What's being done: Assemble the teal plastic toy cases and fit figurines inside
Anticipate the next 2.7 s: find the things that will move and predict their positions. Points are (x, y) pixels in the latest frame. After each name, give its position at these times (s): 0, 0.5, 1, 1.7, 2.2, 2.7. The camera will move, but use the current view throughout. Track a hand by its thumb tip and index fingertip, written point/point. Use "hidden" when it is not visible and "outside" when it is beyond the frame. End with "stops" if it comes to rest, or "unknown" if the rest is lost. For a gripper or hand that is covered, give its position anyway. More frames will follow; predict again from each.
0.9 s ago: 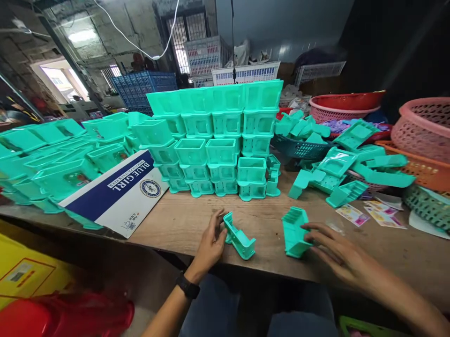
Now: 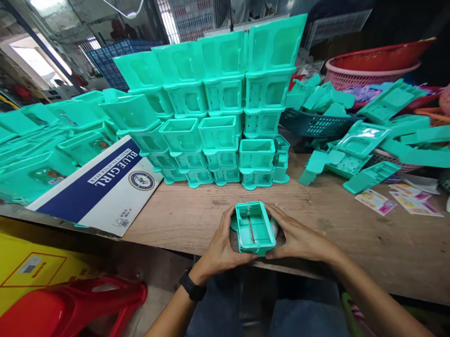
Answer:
teal ribbed case half: (264, 226) (262, 228) (260, 230) (253, 232) (252, 234) (250, 239)
left hand: (257, 257)/(238, 205) (262, 260)/(239, 206) (262, 258)/(240, 207) (268, 267)/(235, 209) (265, 255)/(231, 216) (245, 265)/(232, 219)
right hand: (266, 257)/(257, 201) (261, 259)/(252, 199) (260, 264)/(256, 198) (249, 259)/(261, 205) (255, 255)/(254, 209) (267, 197)/(241, 205)

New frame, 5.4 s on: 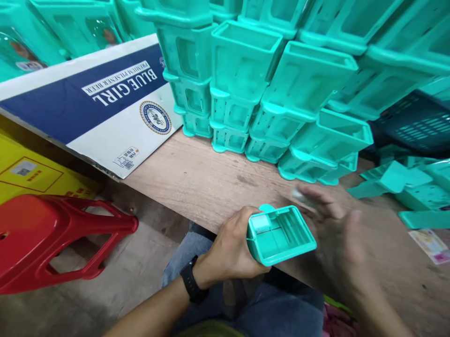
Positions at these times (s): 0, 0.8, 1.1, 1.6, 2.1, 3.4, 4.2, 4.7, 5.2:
teal case half with round tab: (278, 223) (285, 226) (294, 222) (304, 248) (318, 253) (352, 286) (270, 222) (240, 191) (233, 171)
teal ribbed case half: (285, 246) (287, 246) (291, 240) (289, 249) (301, 249) (304, 268) (254, 221) (240, 189) (234, 167)
teal case half with round tab: (383, 180) (383, 180) (383, 180) (383, 180) (383, 180) (383, 180) (383, 180) (397, 176) (324, 213)
left hand: (270, 258)/(268, 217) (269, 258)/(265, 213) (284, 258)/(274, 201) (290, 256)/(293, 217) (298, 266)/(287, 208) (296, 285)/(286, 215) (264, 199)/(257, 181) (226, 166)/(226, 163) (262, 190)/(259, 183)
right hand: (359, 211)/(304, 194) (338, 207)/(290, 207) (332, 207)/(303, 206) (331, 218)/(284, 206) (370, 212)/(292, 207) (393, 254)/(305, 217) (322, 219)/(304, 201) (381, 179)/(395, 175) (351, 211)/(340, 227)

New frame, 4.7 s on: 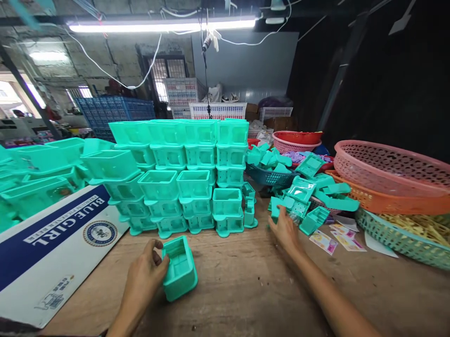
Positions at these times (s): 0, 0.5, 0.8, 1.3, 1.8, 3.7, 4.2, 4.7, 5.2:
teal case half with round tab: (171, 270) (157, 256) (162, 258) stops
teal ribbed case half: (187, 267) (172, 249) (176, 256) stops
teal case half with round tab: (278, 206) (261, 253) (243, 255) (244, 253) (243, 252) hidden (237, 272) (235, 284) (234, 287)
teal plastic case half: (314, 220) (314, 220) (314, 220) (312, 225) (302, 223) (305, 225) stops
teal plastic case half: (332, 199) (332, 199) (332, 199) (332, 199) (332, 199) (328, 192) (351, 238) (351, 259) (351, 259)
left hand: (166, 251)/(165, 249) (188, 260)/(189, 255) (250, 273)/(237, 248) (248, 253)/(234, 241) (251, 253)/(230, 232) unknown
right hand: (270, 213)/(276, 207) (264, 243)/(273, 260) (266, 249)/(273, 264) (306, 224)/(306, 225) (315, 227)/(313, 219) (326, 191)/(328, 188) (368, 256)/(360, 243) (292, 289)/(287, 279) (304, 288)/(290, 289)

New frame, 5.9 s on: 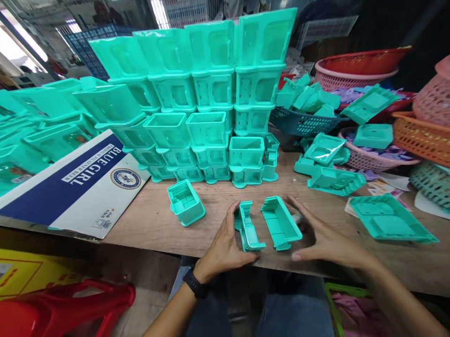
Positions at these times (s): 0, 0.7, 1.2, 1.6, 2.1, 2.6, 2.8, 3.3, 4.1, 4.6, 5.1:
teal case half with round tab: (248, 227) (246, 227) (245, 227) (244, 227) (244, 227) (244, 227) (244, 227) (245, 227) (245, 227) (241, 226) (235, 227)
teal ribbed case half: (281, 222) (261, 231) (259, 233) (258, 232) (256, 232) (257, 232) (257, 232) (258, 231) (258, 233) (253, 231) (249, 235)
left hand: (256, 255)/(239, 202) (266, 261)/(240, 203) (266, 261)/(240, 204) (264, 259)/(241, 204) (263, 259)/(240, 204) (263, 259)/(238, 205) (264, 260)/(241, 205) (267, 259)/(244, 204) (263, 260)/(241, 205) (264, 267)/(241, 204) (262, 251)/(229, 221)
right hand: (287, 250)/(287, 193) (269, 257)/(256, 203) (268, 256)/(257, 202) (265, 256)/(255, 200) (262, 258)/(254, 201) (264, 256)/(251, 202) (261, 257)/(252, 202) (262, 257)/(249, 203) (260, 255)/(251, 204) (255, 256)/(251, 204) (253, 251)/(257, 210)

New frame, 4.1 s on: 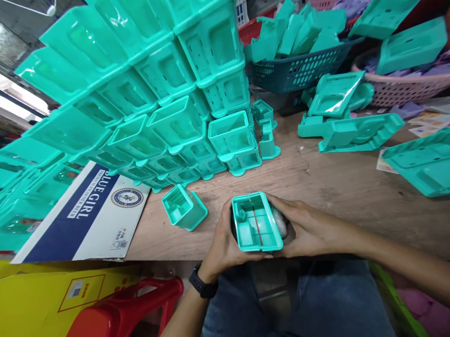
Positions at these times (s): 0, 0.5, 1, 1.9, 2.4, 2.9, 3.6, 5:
teal case half with round tab: (247, 223) (242, 222) (238, 223) (237, 220) (234, 215) (229, 228) (246, 221) (250, 221)
teal ribbed case half: (268, 221) (262, 221) (256, 226) (255, 224) (251, 213) (243, 245) (259, 235) (261, 237)
left hand: (274, 256)/(239, 197) (274, 266)/(239, 196) (272, 245)/(230, 218) (259, 242)/(231, 217) (244, 235)/(230, 220) (257, 248)/(233, 219) (261, 254)/(235, 221) (255, 245)/(238, 224)
right hand: (270, 250)/(247, 195) (266, 251)/(249, 195) (264, 244)/(257, 200) (270, 227)/(256, 197) (245, 253)/(232, 249) (230, 229)/(226, 208) (267, 193)/(243, 191) (267, 189)/(248, 204)

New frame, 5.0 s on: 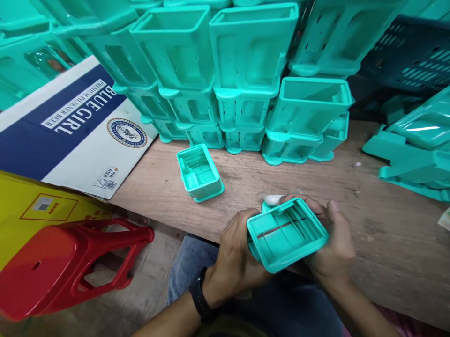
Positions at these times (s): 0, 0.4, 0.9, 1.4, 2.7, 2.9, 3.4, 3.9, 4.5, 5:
teal case half with round tab: (283, 223) (284, 222) (280, 220) (283, 222) (292, 228) (272, 222) (314, 226) (304, 224) (293, 224) (320, 226)
teal ribbed case half: (293, 247) (295, 247) (290, 244) (299, 255) (318, 262) (298, 253) (321, 272) (308, 265) (296, 254) (337, 274)
left hand: (275, 249)/(266, 220) (284, 255)/(266, 212) (286, 254)/(268, 215) (291, 268)/(268, 221) (311, 284)/(265, 231) (312, 285)/(258, 223) (323, 295)/(322, 215) (293, 275)/(294, 226) (301, 274)/(291, 218) (294, 289)/(269, 212)
right hand: (327, 198)/(285, 203) (336, 199)/(280, 190) (313, 229)/(281, 192) (334, 237)/(285, 200) (337, 202)/(292, 197) (372, 211)/(303, 181) (394, 334)/(317, 184) (343, 255)/(289, 192) (311, 221)/(279, 197) unknown

